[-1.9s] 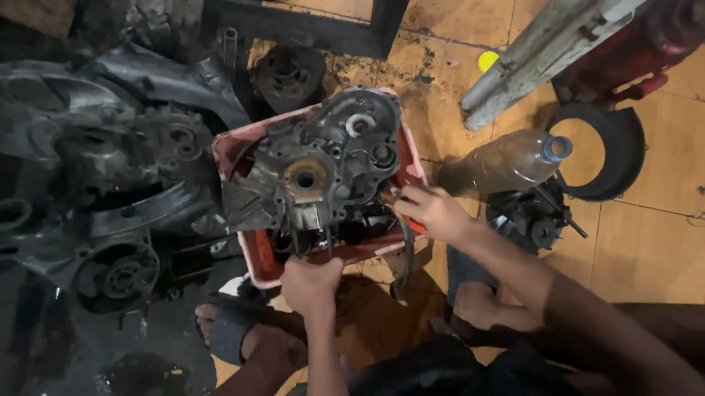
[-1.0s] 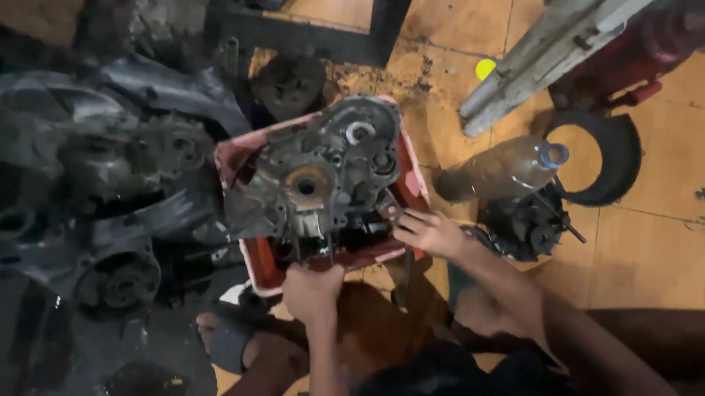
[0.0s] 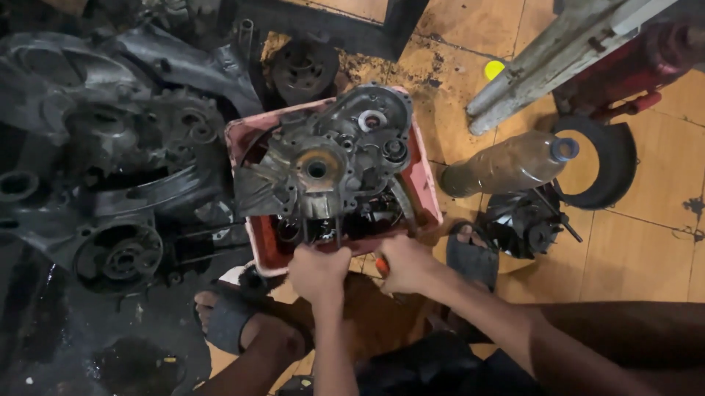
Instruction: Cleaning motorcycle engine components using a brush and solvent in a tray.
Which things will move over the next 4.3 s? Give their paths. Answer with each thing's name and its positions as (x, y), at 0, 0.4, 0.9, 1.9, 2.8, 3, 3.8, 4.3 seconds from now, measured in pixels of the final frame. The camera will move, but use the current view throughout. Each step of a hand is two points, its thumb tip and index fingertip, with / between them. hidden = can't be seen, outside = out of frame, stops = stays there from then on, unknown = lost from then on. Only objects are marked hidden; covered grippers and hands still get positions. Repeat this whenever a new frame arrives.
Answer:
brush with orange-tipped handle: (388, 271) (377, 261) (379, 260) (367, 263) (373, 270) (376, 274) (361, 297) (377, 289)
left hand: (332, 262)/(324, 258) (335, 261)/(323, 257) (335, 261)/(327, 259) (335, 262)/(328, 262) (349, 242)/(329, 253) (331, 225)/(329, 249) (309, 229)/(336, 251) (319, 236)/(344, 260)
right hand: (384, 289)/(389, 272) (380, 275)/(378, 261) (378, 279)/(376, 264) (369, 296)/(380, 273) (374, 295)/(379, 277) (378, 294)/(384, 277) (374, 313)/(374, 295) (385, 306)/(373, 298)

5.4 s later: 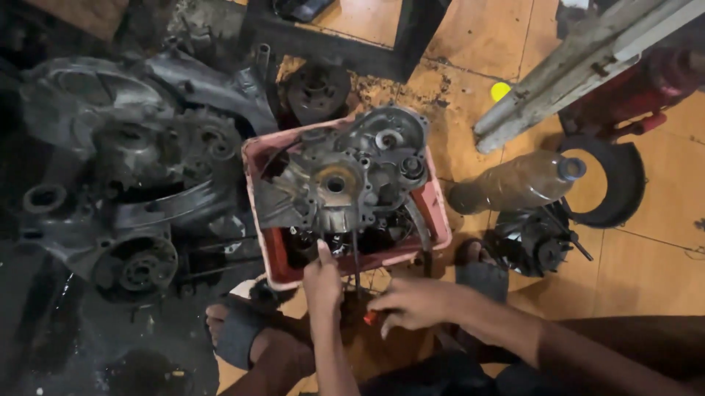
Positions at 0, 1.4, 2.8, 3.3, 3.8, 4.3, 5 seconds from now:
brush with orange-tipped handle: (378, 316) (359, 286) (359, 317) (364, 337) (361, 342) (357, 346) (364, 351)
left hand: (319, 241)/(339, 275) (358, 257)/(327, 259) (356, 262)/(328, 264) (358, 259)/(323, 263) (363, 261)/(329, 264) (364, 261)/(327, 264) (364, 260)/(336, 268)
right hand: (388, 319)/(370, 320) (364, 312)/(382, 294) (373, 326)/(369, 323) (386, 328)/(383, 333) stops

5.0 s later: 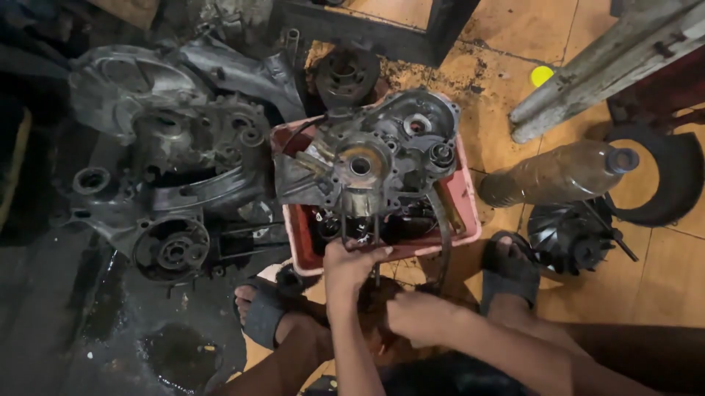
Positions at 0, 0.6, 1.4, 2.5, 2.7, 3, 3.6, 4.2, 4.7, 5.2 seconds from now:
grey crankcase half with long studs and curved lever: (371, 158) (372, 157) (371, 157) (372, 160) (372, 157) (373, 158) (374, 158) (371, 159) (376, 192) (376, 187)
brush with orange-tipped handle: (387, 339) hidden hidden (392, 323) (389, 321) (394, 329) (448, 303) (454, 285) (495, 323) (480, 316)
left hand: (390, 248)/(361, 255) (392, 249)/(353, 252) (392, 247)/(353, 252) (392, 247)/(351, 253) (391, 247)/(354, 254) (392, 247)/(356, 254) (366, 233)/(350, 248) (386, 258)/(356, 256) (398, 282)/(374, 280) (382, 237)/(367, 235)
right hand: (408, 322)/(405, 324) (411, 327)/(402, 324) (410, 320)/(409, 323) (412, 317)/(408, 319) (411, 314)/(406, 319) (411, 325)/(394, 327) (458, 318)/(456, 310) (429, 273)/(434, 269) (463, 299)/(486, 309) (458, 279)/(456, 287)

